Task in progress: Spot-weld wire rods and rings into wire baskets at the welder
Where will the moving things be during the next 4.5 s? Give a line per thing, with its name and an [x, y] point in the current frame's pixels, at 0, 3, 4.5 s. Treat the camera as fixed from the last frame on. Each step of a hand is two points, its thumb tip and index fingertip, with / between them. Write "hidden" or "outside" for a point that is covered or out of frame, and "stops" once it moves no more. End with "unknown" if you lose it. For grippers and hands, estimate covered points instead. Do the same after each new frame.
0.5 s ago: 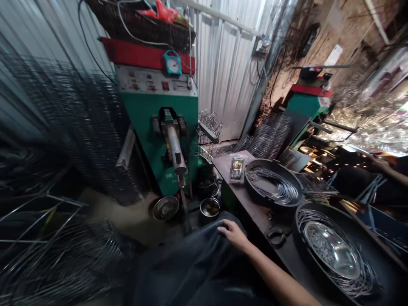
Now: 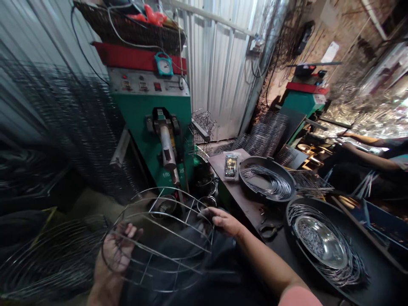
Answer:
oval wire basket: [159, 241] [194, 223] [165, 217]

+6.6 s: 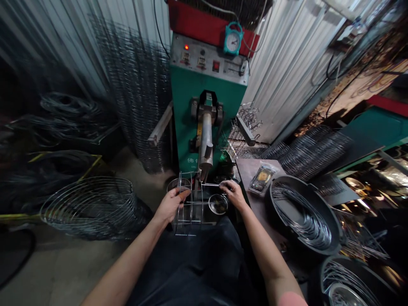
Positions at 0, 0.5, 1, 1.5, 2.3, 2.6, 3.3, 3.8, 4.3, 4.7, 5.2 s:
oval wire basket: [189, 204] [189, 202] [188, 202] [191, 200] [191, 197] [191, 194] [192, 209] [202, 249] [192, 244] [188, 234] [189, 217]
U-shaped wire handle: [215, 192] [215, 189] [215, 186] [221, 188] [218, 182] [217, 180] [219, 189] [252, 236] [229, 220] [222, 222] [216, 202]
left hand: [191, 191]/[189, 191] [192, 188]/[189, 188] [192, 187]/[188, 187] [192, 187]/[189, 186] [192, 184]/[188, 184] [192, 181]/[188, 181] [191, 191]/[186, 191] [175, 273]/[176, 229] [181, 287]/[179, 257] [186, 229]/[181, 219] [189, 208]/[180, 202]
right hand: [220, 186]/[219, 186] [220, 183]/[219, 184] [220, 182]/[219, 183] [238, 200]/[236, 200] [216, 185]/[213, 185] [215, 182]/[213, 182] [210, 213]/[211, 202] [221, 221]/[208, 223] [225, 192]/[211, 204] [224, 226]/[223, 217] [210, 198]/[213, 199]

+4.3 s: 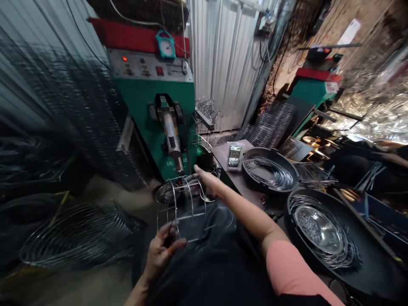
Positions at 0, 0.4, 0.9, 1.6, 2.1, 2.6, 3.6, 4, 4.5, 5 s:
oval wire basket: [182, 210] [177, 207] [177, 198] [175, 188] [177, 188] [177, 189] [174, 183] [176, 183] [171, 198] [181, 215]
U-shaped wire handle: [205, 185] [202, 190] [196, 180] [192, 171] [193, 170] [197, 168] [194, 165] [193, 162] [198, 176] [187, 190]
left hand: [181, 240]/[175, 225] [174, 202]/[169, 201] [173, 190]/[165, 190] [171, 178]/[166, 180] [172, 175]/[167, 178] [173, 176]/[168, 179] [170, 171]/[164, 174] [170, 170]/[164, 173] [159, 193]/[155, 200] [149, 200]/[138, 189]
right hand: [195, 167]/[188, 179] [205, 192]/[203, 188] [190, 179]/[193, 180] [187, 168]/[191, 170] [189, 168]/[191, 167] [195, 172]/[198, 173] [186, 169]/[189, 170] [186, 167]/[189, 168] [200, 179]/[199, 169] [180, 188]/[181, 182]

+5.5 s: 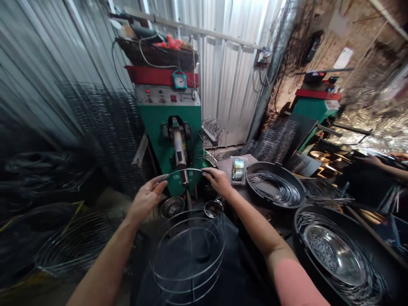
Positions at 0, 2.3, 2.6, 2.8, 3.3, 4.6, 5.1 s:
U-shaped wire handle: [186, 174] [184, 187] [184, 187] [184, 187] [183, 186] hidden hidden
left hand: [169, 184]/[169, 178] [177, 187]/[181, 184] stops
right hand: [203, 175]/[200, 173] [194, 183]/[190, 182] stops

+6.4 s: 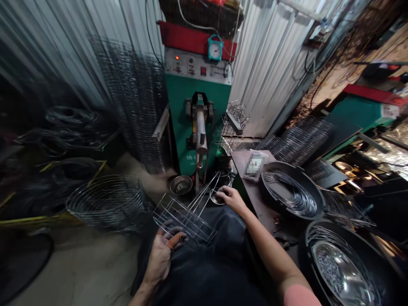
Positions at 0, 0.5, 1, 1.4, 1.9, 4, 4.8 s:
oval wire basket: [184, 223] [184, 218] [182, 205] [181, 202] [179, 199] [186, 214] [182, 215]
U-shaped wire handle: [207, 189] [205, 186] [202, 178] [199, 175] [200, 174] [210, 185] [204, 184]
small metal ring: [216, 193] [212, 186] [207, 175] [202, 170] hidden hidden hidden
left hand: [182, 235]/[171, 222] [181, 226]/[171, 215] [178, 209]/[170, 201] [178, 202]/[170, 197] [180, 201]/[171, 196] [180, 217]/[176, 214] [174, 221]/[172, 218]
right hand: [218, 193]/[219, 197] [212, 184]/[212, 191] [208, 174]/[208, 180] [205, 170]/[205, 174] [204, 191]/[202, 195] unknown

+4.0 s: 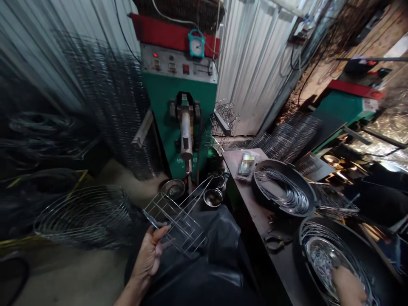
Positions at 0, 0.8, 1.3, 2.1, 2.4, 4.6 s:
oval wire basket: [174, 224] [169, 226] [169, 220] [168, 209] [166, 209] outside
U-shaped wire handle: [199, 190] [192, 190] [190, 186] [187, 179] [180, 179] hidden
small metal ring: hidden [200, 187] [194, 181] hidden hidden hidden
left hand: [166, 231]/[162, 226] [159, 235]/[157, 231] [159, 224]/[157, 222] [162, 214]/[155, 213] [160, 212]/[156, 211] [95, 214]/[87, 218]

